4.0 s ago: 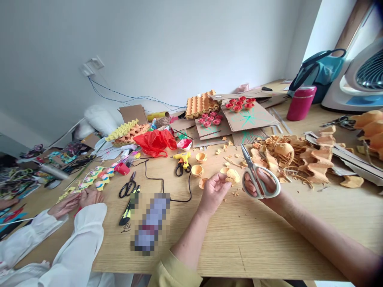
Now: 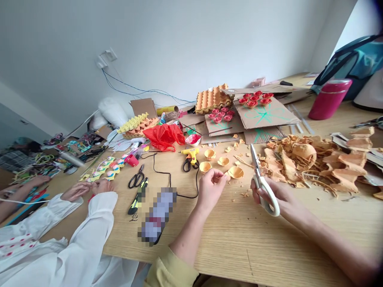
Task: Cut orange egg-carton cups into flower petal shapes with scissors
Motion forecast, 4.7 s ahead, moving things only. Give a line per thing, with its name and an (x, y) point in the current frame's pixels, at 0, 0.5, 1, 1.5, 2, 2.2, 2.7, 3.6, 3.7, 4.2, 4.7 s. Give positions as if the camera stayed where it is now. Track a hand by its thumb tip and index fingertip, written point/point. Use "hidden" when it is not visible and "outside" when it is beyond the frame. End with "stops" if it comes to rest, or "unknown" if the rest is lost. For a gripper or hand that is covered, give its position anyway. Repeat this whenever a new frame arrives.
white-handled scissors: (260, 179) (254, 183) (250, 185) (249, 184) (249, 185) (248, 186) (249, 188) (249, 191) (249, 191) (248, 192) (255, 183)
orange egg-carton cup: (223, 175) (226, 176) (226, 178) (227, 179) (230, 181) (230, 182) (231, 184) (227, 182) (227, 182) (227, 181) (235, 189)
left hand: (227, 176)/(223, 179) (229, 176)/(224, 178) (231, 178)/(228, 179) (236, 180)/(233, 179) (239, 184)/(237, 183) (240, 184)/(239, 183) (240, 186)/(240, 184) (239, 188)/(237, 187) (239, 188)/(235, 186) (237, 189)/(226, 180) (238, 189)/(233, 177)
right hand: (256, 190)/(257, 196) (253, 193)/(261, 198) (251, 195)/(260, 196) (252, 195)/(257, 191) (253, 196)/(256, 189) (252, 197)/(255, 190) (252, 199)/(256, 194) (252, 202)/(261, 203) (252, 202)/(262, 204) (252, 203)/(262, 206) (254, 192)/(261, 198)

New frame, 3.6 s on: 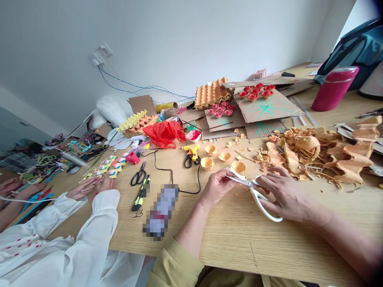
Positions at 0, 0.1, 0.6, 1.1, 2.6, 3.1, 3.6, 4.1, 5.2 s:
white-handled scissors: (251, 185) (251, 185) (251, 186) (258, 176) (261, 168) (269, 168) (267, 172) (262, 171) (255, 176)
orange egg-carton cup: (229, 176) (229, 176) (229, 175) (238, 183) (247, 187) (246, 179) (245, 177) (240, 175) (229, 172)
left hand: (242, 182)/(239, 181) (241, 182)/(237, 181) (240, 183)/(228, 174) (241, 183)/(235, 172) (246, 187)/(249, 176) (247, 186)/(246, 179) (252, 187)/(250, 180) (250, 182)/(245, 178) (238, 176)/(232, 174)
right hand: (255, 195)/(264, 196) (254, 195)/(264, 197) (255, 196)/(265, 199) (256, 185)/(263, 192) (252, 188)/(253, 182) (254, 183)/(258, 177) (250, 185)/(258, 180) (254, 181)/(263, 185) (259, 181)/(262, 180)

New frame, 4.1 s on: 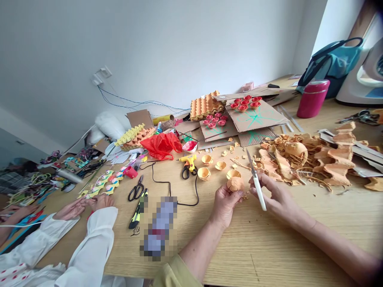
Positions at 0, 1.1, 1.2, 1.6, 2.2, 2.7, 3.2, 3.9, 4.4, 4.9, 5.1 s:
white-handled scissors: (256, 179) (251, 184) (250, 183) (249, 183) (246, 187) (246, 187) (246, 187) (247, 189) stops
orange egg-carton cup: (235, 184) (225, 181) (225, 180) (224, 178) (226, 181) (229, 182) stops
left hand: (245, 191)/(241, 187) (233, 185)/(228, 184) (232, 185)/(228, 184) (229, 184)/(225, 186) (232, 185)/(229, 187) (238, 188)/(235, 188) (239, 189)/(235, 190) (239, 190)/(235, 192) (239, 190)/(235, 193) (237, 190)/(234, 191) (236, 190)/(234, 191)
right hand: (249, 189)/(258, 193) (255, 189)/(258, 188) (255, 189)/(259, 188) (253, 191)/(256, 191) (248, 197)/(249, 192) (247, 198)/(249, 196) (250, 200)/(252, 199) (250, 202)/(253, 201) (251, 203)/(256, 204) stops

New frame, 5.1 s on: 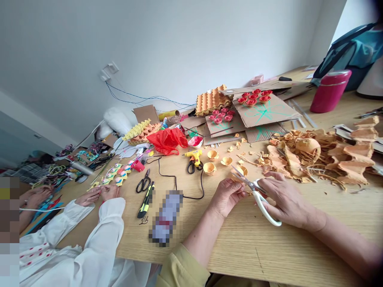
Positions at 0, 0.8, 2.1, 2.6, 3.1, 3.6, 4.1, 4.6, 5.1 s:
white-handled scissors: (254, 187) (260, 177) (258, 178) (250, 185) (249, 185) (250, 187) (251, 187) (251, 188) (269, 168)
orange egg-carton cup: (238, 177) (237, 175) (234, 173) (231, 174) (231, 174) (233, 174) (234, 175) (234, 174) (240, 178)
left hand: (243, 184)/(240, 186) (241, 183)/(238, 182) (236, 179)/(235, 174) (235, 177)/(233, 178) (237, 180)/(234, 180) (239, 182)/(236, 181) (238, 182)/(236, 182) (236, 183)/(235, 185) (247, 187)/(245, 181)
right hand: (256, 199)/(263, 200) (258, 187)/(264, 191) (260, 182)/(259, 197) (252, 194)/(259, 200) (252, 196)/(256, 194) (253, 197)/(257, 197) (255, 198)/(261, 200) (255, 199)/(262, 202) (255, 187)/(258, 182)

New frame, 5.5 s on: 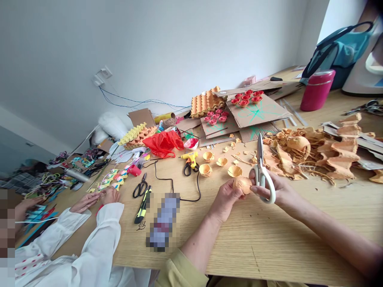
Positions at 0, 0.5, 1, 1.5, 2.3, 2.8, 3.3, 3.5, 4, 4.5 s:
white-handled scissors: (261, 168) (259, 169) (255, 175) (248, 182) (247, 183) (248, 185) (248, 186) (248, 187) (248, 188) (253, 177)
orange egg-carton cup: (242, 185) (243, 192) (229, 178) (228, 177) (231, 179) (234, 182) (231, 181) (228, 181) (228, 182) (237, 189)
left hand: (241, 188)/(248, 183) (240, 188)/(240, 186) (226, 178)/(223, 178) (229, 178)/(226, 176) (237, 183)/(237, 182) (238, 185)/(239, 182) (236, 185)/(237, 182) (235, 186)/(236, 184) (233, 186)/(233, 185) (239, 189)/(236, 185)
right hand: (248, 189)/(253, 181) (250, 188)/(251, 180) (253, 186)/(261, 190) (252, 191)/(259, 192) (250, 195)/(254, 189) (251, 196)/(259, 196) (252, 198)/(260, 198) (252, 198)/(261, 198) (252, 197)/(259, 199) (250, 191)/(255, 191)

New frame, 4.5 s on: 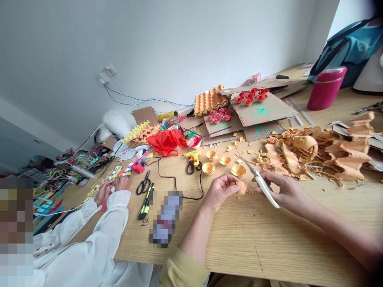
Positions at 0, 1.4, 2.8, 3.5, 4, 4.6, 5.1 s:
white-handled scissors: (257, 176) (266, 166) (250, 181) (249, 186) stops
orange egg-carton cup: (241, 187) (245, 183) (229, 169) (230, 172) stops
left hand: (243, 188)/(240, 184) (246, 188)/(249, 182) (228, 174)/(228, 177) (234, 176)/(234, 181) stops
right hand: (255, 190)/(259, 190) (254, 185)/(255, 177) (249, 192)/(257, 200) (247, 195)/(249, 199) (248, 196)/(250, 199) stops

